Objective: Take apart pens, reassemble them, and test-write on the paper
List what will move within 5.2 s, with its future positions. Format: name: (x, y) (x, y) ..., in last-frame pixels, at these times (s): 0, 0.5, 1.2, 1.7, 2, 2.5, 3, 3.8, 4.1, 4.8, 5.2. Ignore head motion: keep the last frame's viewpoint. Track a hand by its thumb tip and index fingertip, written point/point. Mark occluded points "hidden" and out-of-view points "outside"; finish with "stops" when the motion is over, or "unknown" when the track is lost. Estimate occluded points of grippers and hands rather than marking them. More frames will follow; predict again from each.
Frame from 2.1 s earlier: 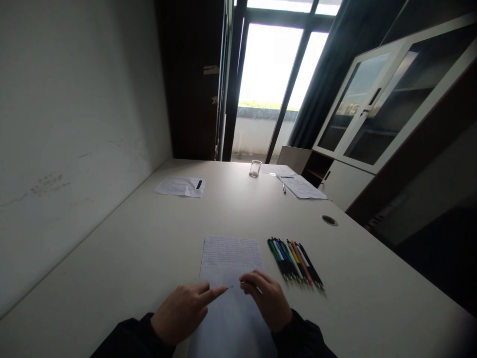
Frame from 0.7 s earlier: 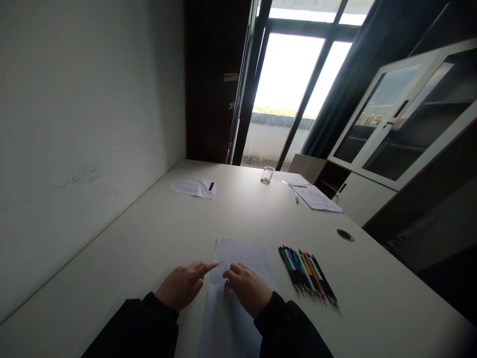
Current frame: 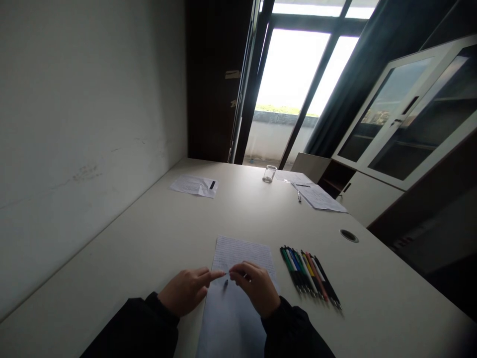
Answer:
dark blue pen barrel: hidden hidden hidden hidden (212, 277) (217, 282) (213, 270) (213, 270) (213, 271) (235, 305) (237, 299)
pen ink refill: hidden hidden hidden hidden (224, 275) (229, 282) (247, 272) (243, 293) (242, 299) stops
left hand: (200, 287)/(224, 274) (200, 285)/(223, 270) (201, 284)/(223, 270) (200, 285)/(223, 270) (204, 283)/(220, 273) (213, 285)/(226, 278) (210, 274)/(219, 266) (210, 274)/(219, 267) (210, 275)/(220, 268) (231, 309)/(231, 307) (229, 300)/(230, 298)
right hand: (232, 273)/(230, 276) (241, 282)/(238, 285) (237, 287)/(234, 289) (239, 282)/(233, 280) (238, 278)/(235, 275) (235, 281)/(232, 281) (267, 277)/(264, 275) (252, 316)/(250, 323) (248, 326)/(248, 326) (243, 312)/(241, 301) (250, 302)/(249, 301)

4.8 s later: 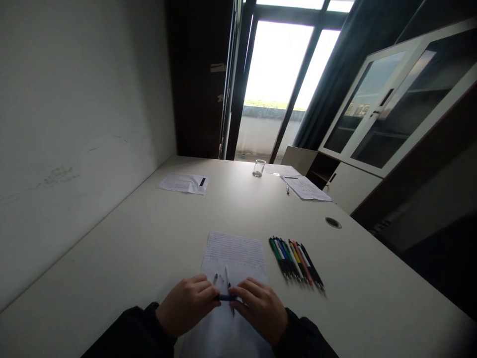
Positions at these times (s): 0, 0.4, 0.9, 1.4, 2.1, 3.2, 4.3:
dark blue pen barrel: (224, 297) (225, 291) (227, 283) (228, 283) (228, 278) (253, 281) (252, 291)
left hand: (219, 302)/(219, 300) (217, 293)/(218, 290) (209, 283)/(212, 278) (205, 277)/(210, 278) (204, 274)/(208, 272) (203, 286)/(209, 267) (202, 293)/(209, 267)
right hand: (231, 303)/(229, 293) (238, 293)/(237, 292) (243, 288)/(243, 287) (245, 288)/(244, 289) (251, 286)/(246, 282) (265, 305)/(256, 303) (271, 307)/(265, 293)

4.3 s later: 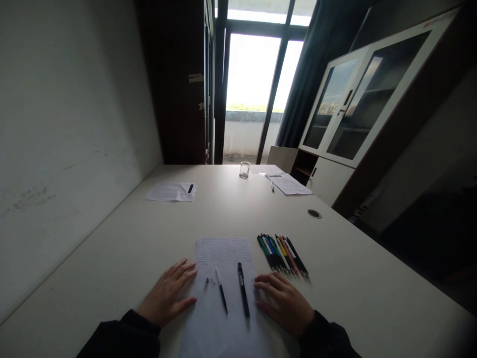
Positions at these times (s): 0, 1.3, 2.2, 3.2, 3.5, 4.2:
dark blue pen barrel: (243, 289) (243, 289) (243, 289) (241, 289) (244, 281) (231, 290)
left hand: (194, 299)/(199, 273) (190, 293)/(196, 275) (190, 299)/(195, 282) (189, 300)/(194, 284) (189, 300)/(194, 284) (196, 311)/(200, 285)
right hand: (260, 301)/(254, 288) (263, 292)/(265, 297) (264, 293)/(267, 302) (248, 312)/(251, 314) (253, 302)/(255, 309) (251, 309)/(250, 308)

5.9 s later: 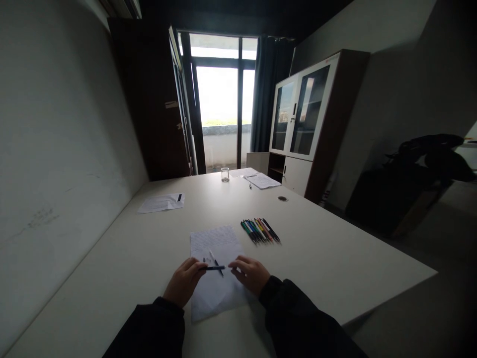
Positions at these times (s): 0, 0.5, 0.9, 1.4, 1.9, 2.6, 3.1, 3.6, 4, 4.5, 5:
dark blue pen barrel: (213, 267) (199, 255) (198, 256) (198, 256) (199, 255) (198, 254) (198, 254) (203, 259) (208, 264) (203, 257) (191, 251)
pen ink refill: (217, 264) (214, 261) (221, 255) (229, 247) (226, 249) (224, 252) (224, 252) (222, 256) (221, 261) (216, 253) (203, 245)
left hand: (205, 271)/(209, 268) (191, 260)/(194, 258) (190, 260)/(193, 258) (190, 260)/(193, 259) (192, 260)/(195, 259) (190, 259)/(193, 256) (190, 259)/(193, 256) (196, 263)/(200, 260) (202, 267)/(206, 263) (196, 262)/(200, 260) (185, 256)/(188, 254)
right hand: (233, 269)/(229, 268) (220, 267)/(222, 270) (221, 269)/(225, 273) (237, 245)/(235, 244) (237, 247)/(236, 247) (233, 255)/(234, 256) (234, 254)/(234, 255) (230, 258)/(230, 253) (227, 262)/(227, 261) (225, 263)/(225, 257) (215, 261)/(214, 262)

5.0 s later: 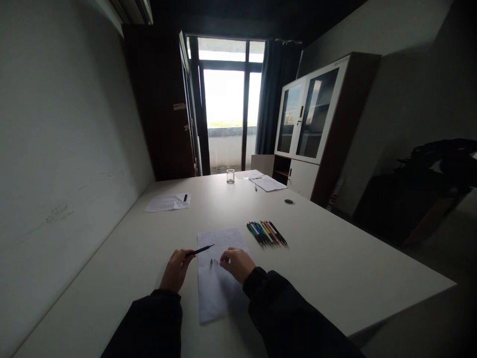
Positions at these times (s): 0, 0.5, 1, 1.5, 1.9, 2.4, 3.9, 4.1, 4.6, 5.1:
small pen spring: (216, 262) (216, 262) (219, 255) (222, 249) (220, 251) (219, 252) (215, 257) (215, 256) (208, 248) (209, 249)
right hand: (222, 262)/(221, 263) (219, 261)/(218, 262) (216, 262)/(214, 261) (225, 250)/(223, 252) (224, 251)/(221, 252) (224, 251)/(221, 253) (219, 256)/(218, 257) (219, 255)/(218, 256) (216, 266)/(207, 262) (216, 260)/(213, 263)

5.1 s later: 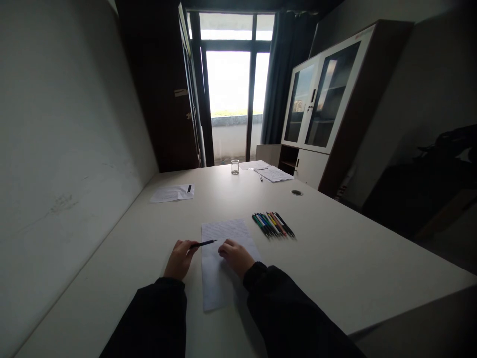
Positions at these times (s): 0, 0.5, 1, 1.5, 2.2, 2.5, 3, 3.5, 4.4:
dark blue pen barrel: (201, 244) (206, 246) (208, 247) (209, 248) (209, 248) (210, 247) (210, 248) (211, 249) (212, 251)
right hand: (221, 251)/(218, 254) (225, 242)/(224, 242) (223, 245)/(222, 245) (223, 245)/(222, 245) (221, 246)/(221, 243) (223, 245)/(223, 249) (223, 246)/(223, 250) (223, 247)/(223, 252) (223, 250)/(224, 259)

